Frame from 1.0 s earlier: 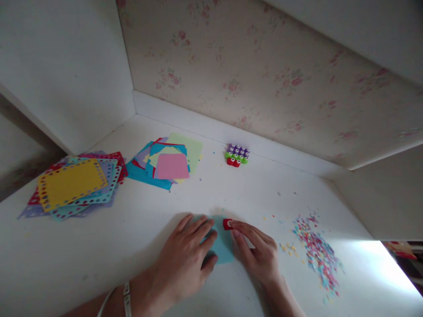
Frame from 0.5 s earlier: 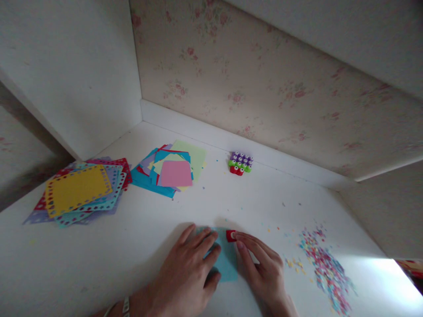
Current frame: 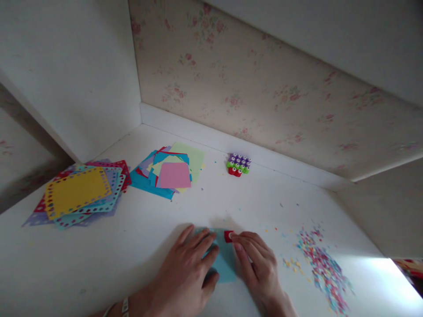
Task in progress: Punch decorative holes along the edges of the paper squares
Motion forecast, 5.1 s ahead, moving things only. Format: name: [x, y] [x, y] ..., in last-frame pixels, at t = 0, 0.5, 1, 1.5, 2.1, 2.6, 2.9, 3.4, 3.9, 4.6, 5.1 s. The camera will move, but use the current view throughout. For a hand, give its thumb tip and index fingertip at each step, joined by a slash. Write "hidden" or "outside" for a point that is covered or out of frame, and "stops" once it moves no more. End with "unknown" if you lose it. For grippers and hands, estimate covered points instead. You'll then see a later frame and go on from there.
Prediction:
light blue paper square: [221, 254] [222, 261] [225, 262] [219, 248] [219, 248] [219, 248] [219, 248] [206, 243] [217, 243] [223, 250] [222, 250]
small red craft punch: [229, 237] [229, 237] [242, 237] [247, 228] [275, 219] [282, 223] stops
small red craft punch: [238, 173] [238, 173] [238, 173] [238, 173] [238, 173] [238, 173] [238, 173] [238, 179] [241, 231] stops
left hand: [214, 271]/[223, 252] [219, 270]/[223, 255] [218, 267]/[225, 257] [211, 256]/[221, 250] [209, 250]/[215, 239] [207, 249]/[213, 234] [203, 247]/[211, 224] [193, 245]/[211, 215] [209, 238]/[218, 211] [217, 248]/[224, 238] [216, 248]/[224, 239]
right hand: [239, 247]/[229, 241] [233, 240]/[228, 245] [250, 234]/[244, 231] [253, 232]/[249, 225] [281, 222]/[279, 215] [284, 223]/[279, 215] [250, 191]/[248, 180] [240, 182]/[236, 178] [247, 238]/[245, 226] stops

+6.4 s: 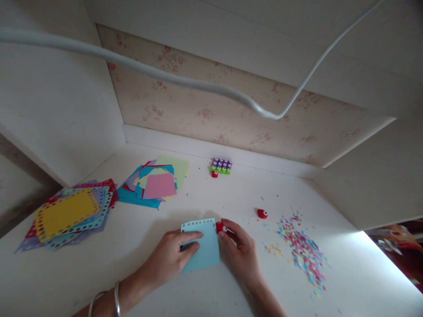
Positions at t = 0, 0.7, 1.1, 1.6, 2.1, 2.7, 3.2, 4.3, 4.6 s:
light blue paper square: [201, 244] [201, 246] [201, 246] [202, 248] [204, 255] [206, 250] stops
small red craft punch: [221, 227] [220, 230] [218, 229] [217, 230] [214, 234] [211, 234] [209, 232] [223, 236] [230, 231]
left hand: [199, 244]/[205, 238] [198, 246]/[205, 237] [199, 245]/[205, 236] [199, 249]/[208, 239] [204, 263]/[210, 239] [204, 270]/[207, 251] [205, 270]/[207, 252] [207, 271]/[211, 255] [204, 267]/[211, 255]
right hand: [222, 233]/[221, 223] [222, 236]/[220, 227] [222, 236]/[218, 230] [220, 237]/[215, 231] [217, 240]/[211, 236] [220, 243]/[211, 235] [218, 242]/[210, 234] [227, 236]/[223, 232] [230, 233]/[228, 224]

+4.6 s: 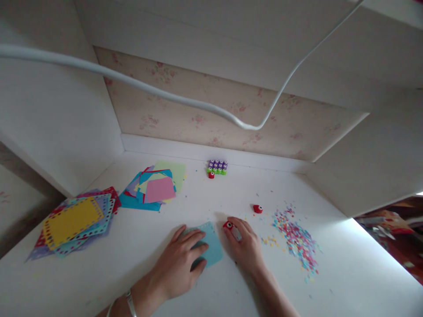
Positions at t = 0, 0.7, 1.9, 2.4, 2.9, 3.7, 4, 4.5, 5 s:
light blue paper square: [208, 245] [204, 245] [197, 242] [193, 242] [199, 239] stops
small red craft punch: [228, 226] [272, 211] [264, 210] stops
small red craft punch: [211, 175] [211, 175] [211, 175] [211, 181] [221, 220] [218, 222] [218, 223] [216, 225] [214, 228]
left hand: [206, 260]/[212, 249] [198, 244]/[201, 234] [187, 240]/[193, 221] [185, 237]/[191, 221] [195, 230]/[195, 227] stops
right hand: [228, 228]/[226, 220] [275, 212]/[274, 207] [219, 187]/[216, 180] [210, 183]/[208, 181] [224, 220]/[222, 217] [218, 227]/[218, 222] [217, 227]/[217, 223] [215, 230]/[214, 225] [213, 233]/[211, 228]

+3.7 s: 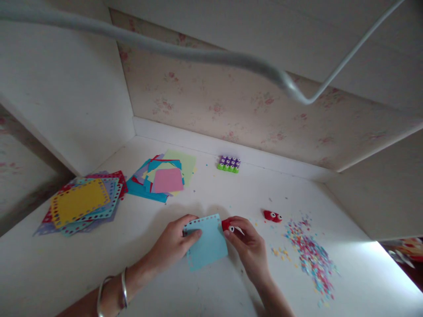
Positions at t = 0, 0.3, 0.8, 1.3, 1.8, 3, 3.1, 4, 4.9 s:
light blue paper square: [206, 241] [205, 243] [205, 244] [205, 243] [207, 248] [210, 243] [210, 243] [212, 247] [204, 265]
small red craft punch: [227, 225] [226, 226] [224, 228] [221, 230] [218, 233] [214, 231] [214, 231] [222, 233] [218, 238]
left hand: [202, 231]/[202, 226] [201, 232]/[202, 226] [200, 232]/[202, 226] [200, 233]/[202, 227] [205, 245]/[209, 223] [209, 262]/[212, 240] [210, 261]/[211, 240] [210, 262]/[213, 246] [208, 242]/[209, 230]
right hand: [228, 232]/[228, 227] [226, 232]/[227, 227] [224, 234]/[223, 229] [221, 236]/[220, 232] [223, 240]/[218, 229] [222, 241]/[212, 233] [222, 241]/[212, 232] [226, 238]/[221, 233] [224, 251]/[217, 242]

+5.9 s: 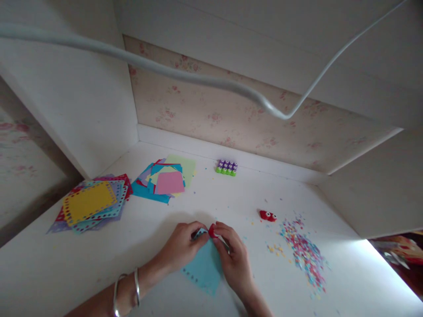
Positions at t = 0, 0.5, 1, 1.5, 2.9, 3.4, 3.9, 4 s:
light blue paper square: [204, 262] [200, 265] [199, 265] [194, 271] [206, 254] stops
small red craft punch: [213, 231] [214, 233] [214, 237] [206, 242] [233, 226] [229, 230] [219, 233] [219, 233]
left hand: [209, 234]/[211, 236] [205, 230]/[207, 236] [210, 252]/[209, 225] [206, 259]/[211, 233] [207, 241]/[210, 232] [214, 247]/[215, 234] [212, 239]/[216, 242] [212, 239]/[218, 241]
right hand: [217, 239]/[212, 233] [217, 248]/[210, 248] [216, 245]/[214, 237] [208, 253]/[208, 249] [240, 225]/[239, 222] [237, 227]/[232, 224] [225, 235]/[224, 228] [223, 235]/[224, 227]

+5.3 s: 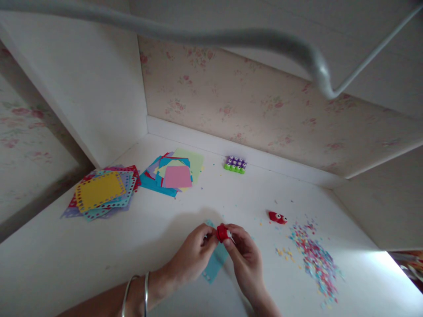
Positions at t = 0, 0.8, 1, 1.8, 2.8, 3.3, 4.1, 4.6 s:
left hand: [222, 233]/[221, 241] [224, 236]/[229, 240] [225, 238]/[228, 246] [224, 236]/[231, 234] [223, 236]/[228, 237] [221, 234]/[226, 240] [221, 231]/[222, 240] [222, 235]/[222, 229]
right hand: [227, 241]/[227, 231] [236, 232]/[234, 224] [235, 233]/[235, 225] [235, 235]/[235, 224] [235, 231]/[232, 225] [229, 236]/[230, 226] [228, 236]/[229, 229] [236, 227]/[231, 223]

